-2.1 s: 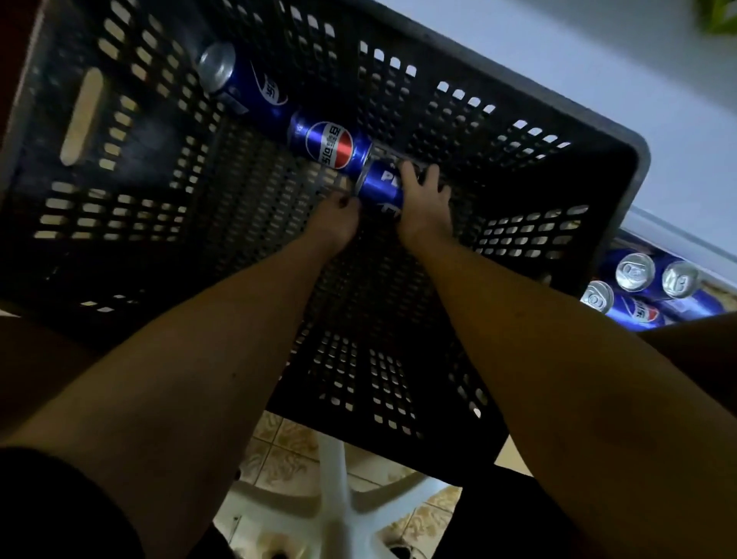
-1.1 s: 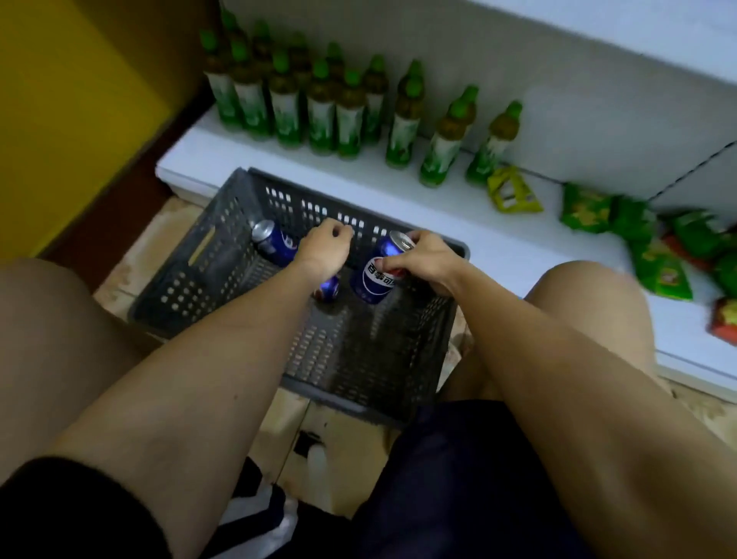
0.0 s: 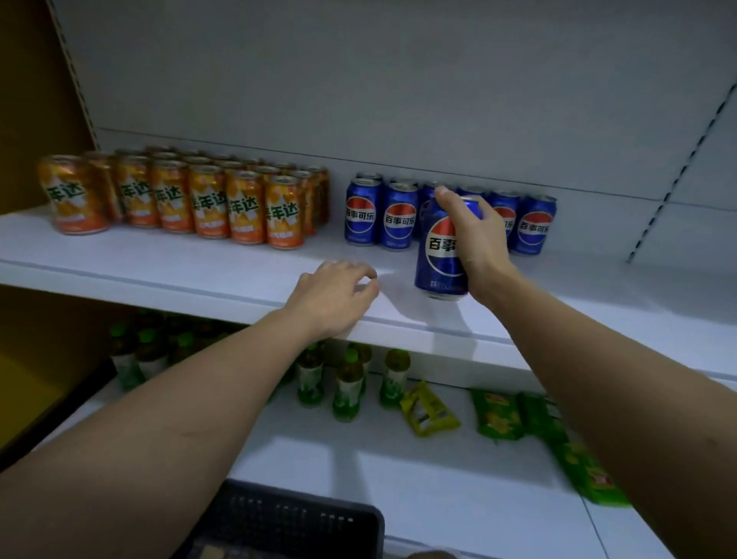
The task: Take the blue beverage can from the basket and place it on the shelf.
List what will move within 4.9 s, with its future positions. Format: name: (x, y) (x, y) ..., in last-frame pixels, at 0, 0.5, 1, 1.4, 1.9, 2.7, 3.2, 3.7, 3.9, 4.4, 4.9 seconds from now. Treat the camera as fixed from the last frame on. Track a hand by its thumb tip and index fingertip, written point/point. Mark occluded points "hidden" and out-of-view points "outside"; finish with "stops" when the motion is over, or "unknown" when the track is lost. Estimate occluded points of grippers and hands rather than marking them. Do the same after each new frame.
blue Pepsi can: (447, 246) (437, 222) stops
blue Pepsi can: outside outside outside outside outside outside outside outside outside outside (299, 514)
left hand: (377, 278)/(375, 273) (395, 275)/(390, 262) (395, 275)/(390, 263) (389, 270)/(383, 264) (342, 276)/(341, 297) (145, 540)/outside outside outside outside outside (193, 515)/(200, 538)
right hand: (435, 191)/(442, 205) (429, 189)/(450, 186) (425, 203)/(454, 200) (422, 244)/(442, 241) (373, 311)/(381, 310) outside outside outside outside outside/(250, 536) (261, 493)/(278, 497)

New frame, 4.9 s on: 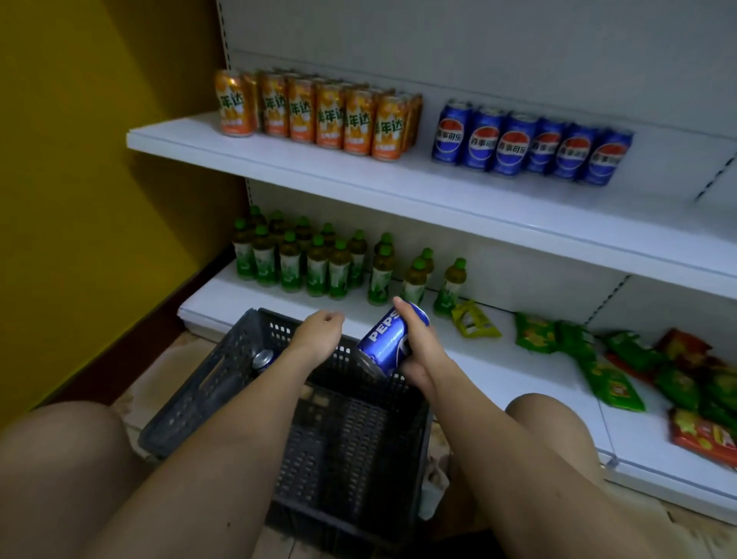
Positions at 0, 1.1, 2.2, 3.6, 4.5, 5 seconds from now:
blue Pepsi can: (391, 338) (545, 186) (550, 158) (543, 154) stops
left hand: (338, 312)/(340, 327) (483, 170)/(479, 174) (520, 202)/(509, 187) (405, 183)/(406, 201) (257, 375)/(261, 383) unknown
right hand: (384, 300)/(386, 315) (546, 140)/(555, 152) (529, 168)/(568, 161) (433, 205)/(437, 211) (272, 378)/(289, 363) (277, 384)/(269, 363)

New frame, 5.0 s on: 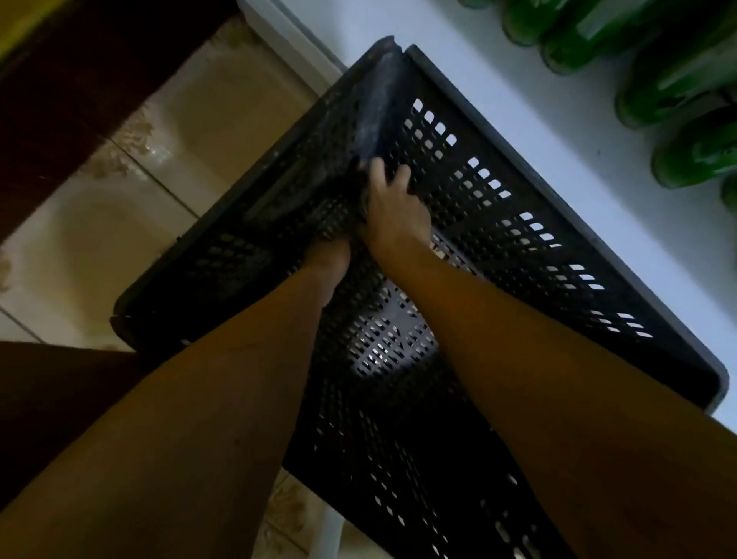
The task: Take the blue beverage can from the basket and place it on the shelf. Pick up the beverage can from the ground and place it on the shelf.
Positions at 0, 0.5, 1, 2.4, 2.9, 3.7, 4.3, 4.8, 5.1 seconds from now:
blue Pepsi can: (371, 198) (429, 295) outside hidden hidden hidden hidden hidden hidden
right hand: (381, 217)/(379, 171) (431, 290)/(432, 299) outside unknown

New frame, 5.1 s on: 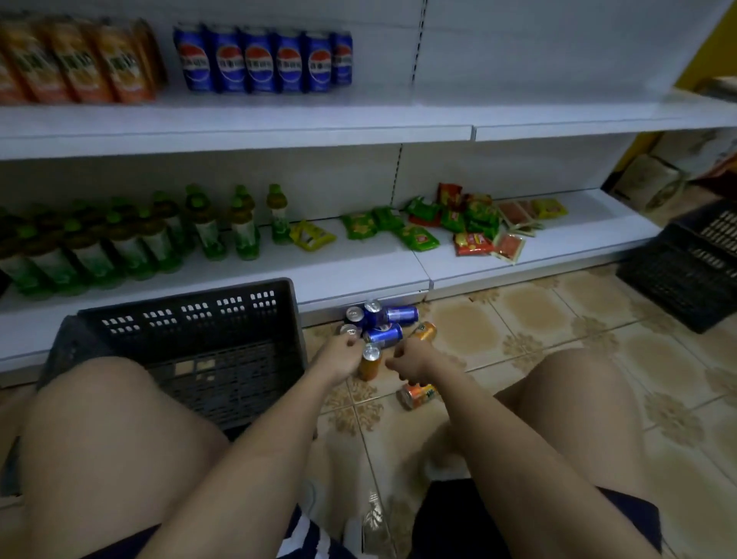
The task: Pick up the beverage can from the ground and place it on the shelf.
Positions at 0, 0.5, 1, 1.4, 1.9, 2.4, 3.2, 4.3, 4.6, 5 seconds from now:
blue Pepsi can: (383, 335) (383, 335) (383, 330) (388, 337) (393, 342) (405, 256) (366, 84) (344, 61) stops
left hand: (361, 343)/(363, 358) (367, 343)/(368, 348) (381, 332)/(374, 333) (376, 336)/(375, 339) (380, 337)/(376, 339) (380, 243)/(378, 235) (335, 110)/(319, 112) (330, 115)/(321, 102) (327, 114)/(320, 104) (336, 121)/(332, 122)
right hand: (387, 358)/(395, 367) (399, 358)/(400, 349) (392, 340)/(383, 321) (391, 338)/(407, 337) (382, 338)/(403, 340) (395, 257)/(409, 247) (351, 76)/(369, 61) (350, 86)/(358, 73) (352, 85)/(359, 83) (375, 145)/(377, 150)

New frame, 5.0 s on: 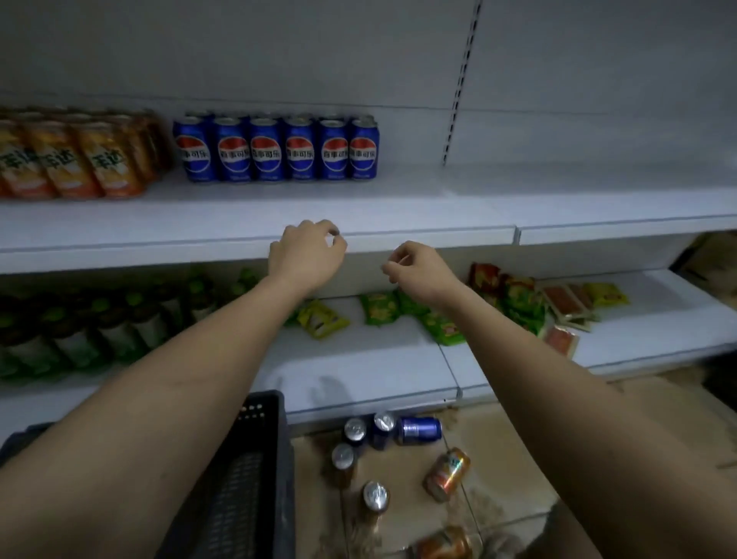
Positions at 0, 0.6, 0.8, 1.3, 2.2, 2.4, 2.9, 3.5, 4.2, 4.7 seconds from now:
blue Pepsi can: (355, 435) (355, 435) (355, 435) (352, 429) (343, 374) (321, 325) (241, 233) (196, 158) (198, 160) (194, 164)
left hand: (336, 234)/(335, 230) (345, 412)/(347, 415) (336, 433)/(341, 442) (338, 429)/(339, 434) (309, 342)/(312, 341) (274, 285)/(281, 282) (171, 202)/(177, 197) (171, 218)/(174, 201) (171, 218)/(174, 201) (177, 216)/(177, 223)
right hand: (384, 264)/(388, 267) (369, 443)/(380, 437) (355, 470)/(365, 440) (358, 436)/(343, 420) (330, 376)/(346, 347) (312, 315)/(316, 300) (194, 194)/(236, 194) (148, 130)/(194, 119) (167, 149)/(202, 141) (222, 200)/(246, 194)

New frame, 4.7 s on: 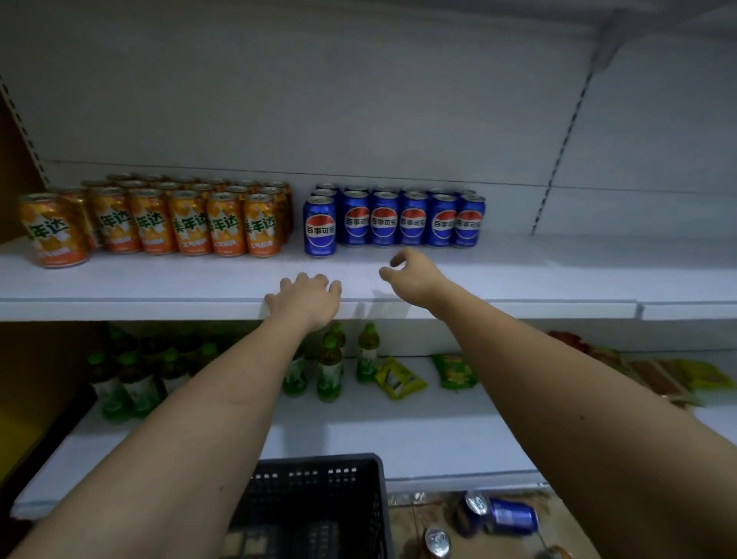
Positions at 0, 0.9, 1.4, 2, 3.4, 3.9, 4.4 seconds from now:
blue Pepsi can: (471, 513) (471, 513) (471, 503) (487, 492) (378, 252) (350, 228) (352, 226)
left hand: (333, 279)/(322, 283) (458, 456)/(456, 476) (458, 501)/(460, 513) (462, 470)/(460, 478) (350, 276)/(339, 266) stops
right hand: (381, 268)/(393, 262) (485, 484)/(494, 478) (461, 506)/(479, 494) (480, 503)/(492, 472) (378, 238)/(387, 228) (348, 223)/(363, 210) (358, 237)/(371, 230)

